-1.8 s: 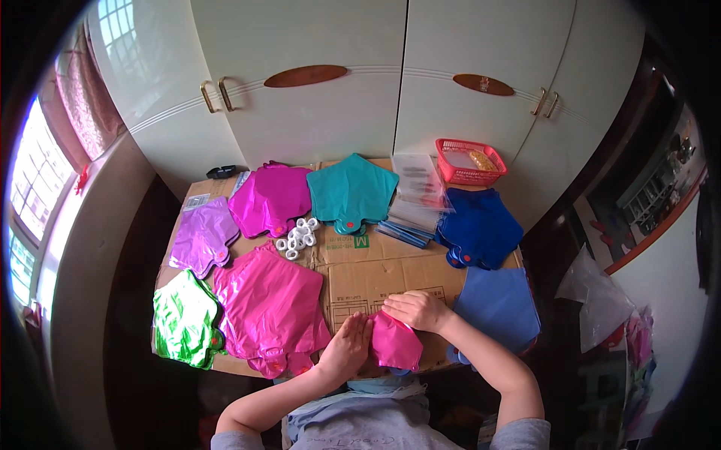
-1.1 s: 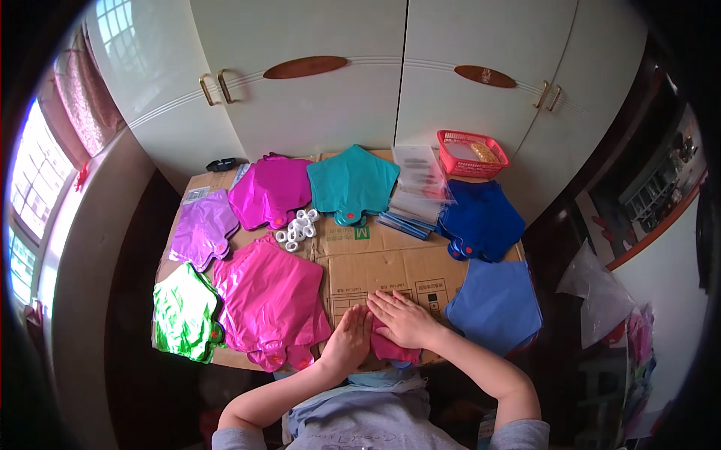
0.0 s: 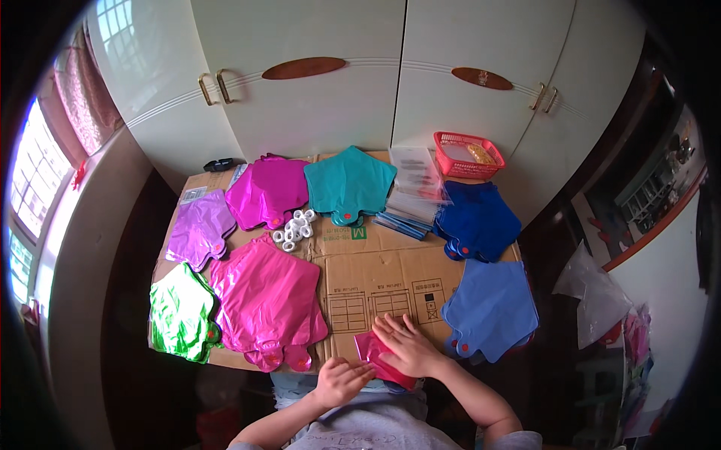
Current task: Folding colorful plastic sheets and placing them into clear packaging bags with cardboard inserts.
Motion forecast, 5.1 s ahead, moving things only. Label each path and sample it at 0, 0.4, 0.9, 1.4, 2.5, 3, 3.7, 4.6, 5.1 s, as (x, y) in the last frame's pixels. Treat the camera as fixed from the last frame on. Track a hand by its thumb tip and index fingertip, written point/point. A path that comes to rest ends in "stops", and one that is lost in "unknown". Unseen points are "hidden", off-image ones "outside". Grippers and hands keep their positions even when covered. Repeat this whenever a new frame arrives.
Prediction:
folded pink and blue foil sheets: (381, 360) (381, 342) (380, 341) (379, 336) (381, 324) (384, 315) (388, 321) (387, 325) (385, 327)
left hand: (366, 377)/(375, 370) (354, 342)/(356, 340) (355, 342)/(355, 340) (354, 336)/(352, 335) (360, 320)/(356, 314) (361, 304)/(359, 298) (363, 313)/(362, 308) (364, 333)/(364, 327) (364, 333)/(365, 327)
right hand: (381, 357)/(375, 325) (402, 339)/(406, 334) (402, 330)/(400, 327) (398, 333)/(401, 329) (399, 314)/(400, 299) (397, 296)/(397, 292) (402, 298)/(397, 292) (396, 304)/(395, 304) (397, 314)/(391, 301)

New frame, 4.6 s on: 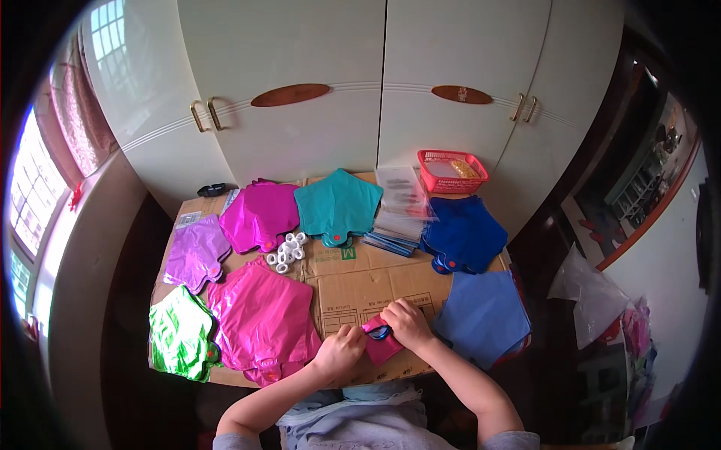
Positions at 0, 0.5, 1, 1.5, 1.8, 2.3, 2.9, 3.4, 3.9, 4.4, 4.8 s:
folded pink and blue foil sheets: (380, 340) (378, 341) (378, 340) (376, 342) (377, 343) (373, 343) (373, 341) (372, 344) (371, 344) (374, 360) (386, 332)
cardboard insert with blue flap: hidden hidden hidden hidden hidden hidden hidden (387, 245) (392, 242) (371, 300) (356, 319)
left hand: (358, 348)/(358, 342) (358, 348)/(359, 342) (354, 350)/(357, 341) (365, 351)/(365, 320) (364, 363)/(363, 328) (362, 370)/(354, 324) (367, 302)/(367, 292) (383, 263)/(388, 256) (381, 257)/(379, 255) (337, 336)/(348, 328) (329, 364)/(332, 350)
right hand: (388, 319)/(387, 319) (389, 328)/(383, 316) (389, 331)/(385, 322) (386, 329)/(385, 323) (388, 333)/(384, 323) (390, 346)/(383, 325) (382, 355)/(379, 329) (383, 357)/(379, 329) (381, 357)/(378, 328) (386, 391)/(383, 349) (392, 331)/(395, 329)

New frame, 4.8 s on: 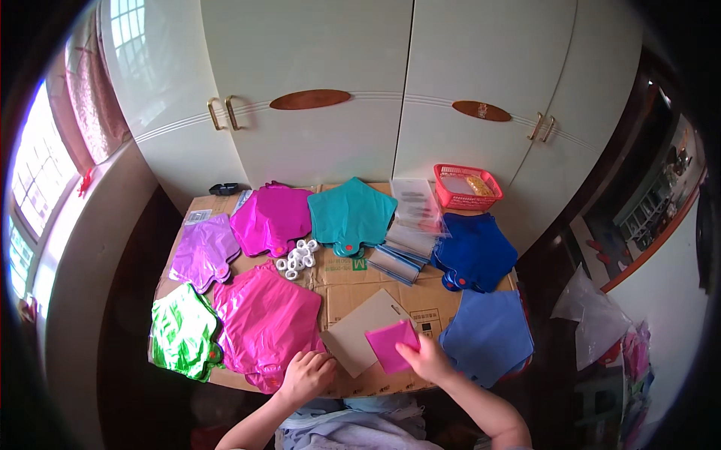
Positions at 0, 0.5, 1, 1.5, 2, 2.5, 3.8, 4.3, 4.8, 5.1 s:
folded pink and blue foil sheets: (392, 345) (359, 339) (366, 335) (368, 337) (371, 335) (370, 338) (372, 337) (372, 336) (372, 337) (369, 341)
left hand: (332, 373)/(337, 359) (347, 374)/(348, 356) (354, 382)/(359, 354) (354, 387)/(365, 358) (358, 394)/(372, 360) (372, 399)/(380, 361) unknown
right hand: (398, 345)/(401, 342) (363, 337)/(370, 327) (369, 333)/(379, 316) (373, 342)/(359, 317) (371, 338)/(360, 300) (310, 279)/(310, 272) (379, 322)/(380, 317) (376, 323)/(382, 335) (363, 320)/(368, 314) (351, 316)/(346, 302)

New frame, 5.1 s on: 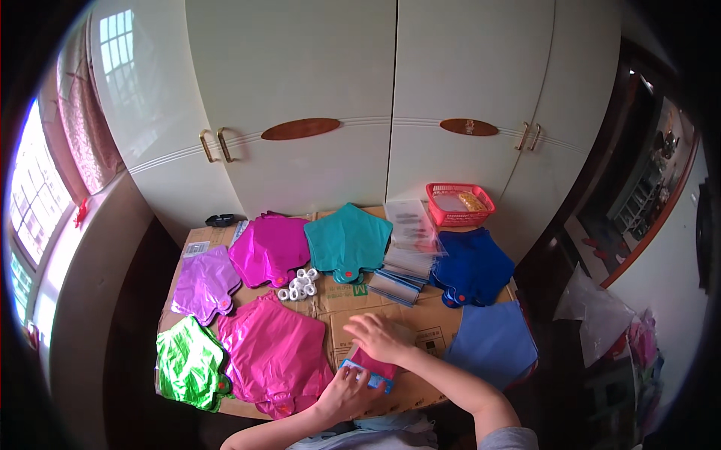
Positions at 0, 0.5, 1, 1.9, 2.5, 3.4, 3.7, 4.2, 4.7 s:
folded pink and blue foil sheets: (375, 363) (375, 366) (379, 358) (379, 356) (370, 351) (380, 383) (377, 384) (378, 373) (381, 368)
cardboard insert with blue flap: (377, 355) (379, 356) (381, 350) (381, 347) (375, 342) (384, 375) (380, 376) (383, 365) (389, 359)
clear packaging bag: hidden hidden (414, 228) (417, 259) (416, 343) (412, 345) (401, 348) (394, 349) (394, 351)
left hand: (369, 395)/(386, 382) (369, 391)/(379, 379) (372, 394)/(380, 378) (374, 390)/(382, 373) (367, 379)/(377, 365) (366, 409)/(379, 404) (362, 409)/(376, 404) (371, 400)/(385, 392) (379, 397)/(391, 388)
right hand: (356, 340)/(350, 328) (356, 343)/(344, 331) (428, 253)/(424, 248) (435, 266)/(437, 266) (421, 354)/(425, 342) (404, 348)/(405, 348) (396, 360)/(399, 362) (393, 363)/(395, 365) (401, 368)/(402, 368)

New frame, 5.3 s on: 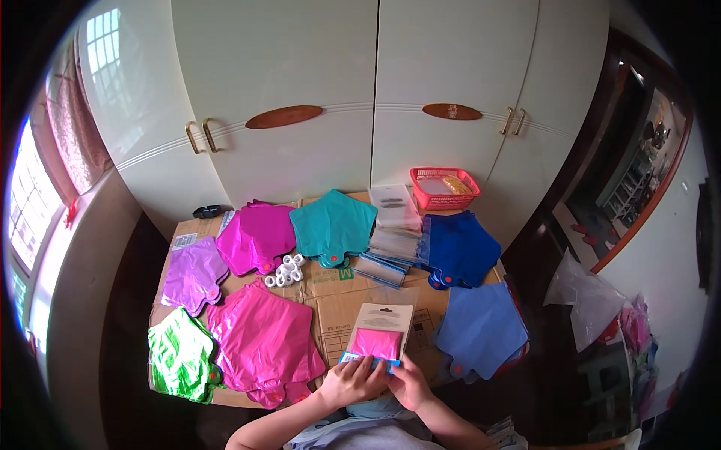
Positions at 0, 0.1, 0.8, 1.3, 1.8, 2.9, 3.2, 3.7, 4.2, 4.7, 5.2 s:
folded pink and blue foil sheets: (376, 344) (375, 340) (371, 338) (367, 334) (355, 335) (351, 361) (349, 364) (353, 371) (354, 359) (353, 358) (365, 351)
cardboard insert with blue flap: (379, 334) (377, 331) (370, 323) (366, 320) (352, 321) (362, 349) (360, 353) (364, 359) (362, 347) (359, 347) (366, 339)
clear packaging bag: (380, 332) (379, 329) (370, 323) (366, 322) (353, 323) (362, 349) (360, 353) (364, 359) (361, 350) (358, 349) (367, 342)
left hand: (374, 377)/(385, 360) (373, 375)/(385, 357) (343, 355)/(348, 354) (339, 354)/(343, 358) (349, 360)/(346, 354) (333, 375)/(334, 366) (330, 377)/(332, 365) (330, 381)/(331, 371) (337, 375)/(334, 365) (335, 373)/(335, 364) (332, 316)/(323, 304)
right hand: (395, 363)/(386, 346) (391, 365)/(383, 351) (395, 363)/(387, 356) (390, 355)/(382, 351) (382, 354)/(379, 354) (404, 328)/(396, 326) (399, 337)/(395, 336) (405, 345)/(396, 342) (394, 325)/(392, 324) (387, 323)/(381, 319) (372, 314)/(369, 311)

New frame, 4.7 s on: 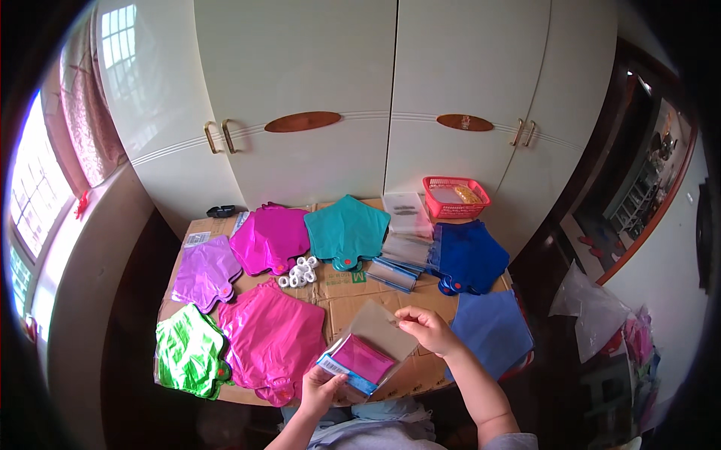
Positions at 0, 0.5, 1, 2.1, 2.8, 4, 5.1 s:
folded pink and blue foil sheets: (363, 359) (374, 353) (373, 340) (380, 339) stops
cardboard insert with blue flap: (370, 348) (376, 341) (373, 332) stops
clear packaging bag: (368, 350) (376, 344) (373, 334) stops
clear packaging bag: (412, 249) (412, 249) (412, 249) (411, 246) (408, 235) (411, 245) hidden
left hand: (344, 373)/(344, 364) (344, 317)/(335, 305) (363, 328)/(361, 310) (373, 367)/(378, 341) (373, 367)/(379, 342) (372, 362)/(372, 345) (369, 364)/(369, 355)
right hand: (398, 325)/(392, 321) (382, 316)/(379, 314) (376, 306)/(379, 298) (427, 257)/(426, 252) (408, 239)/(415, 233) (422, 260)/(426, 259) (422, 377)/(421, 368)

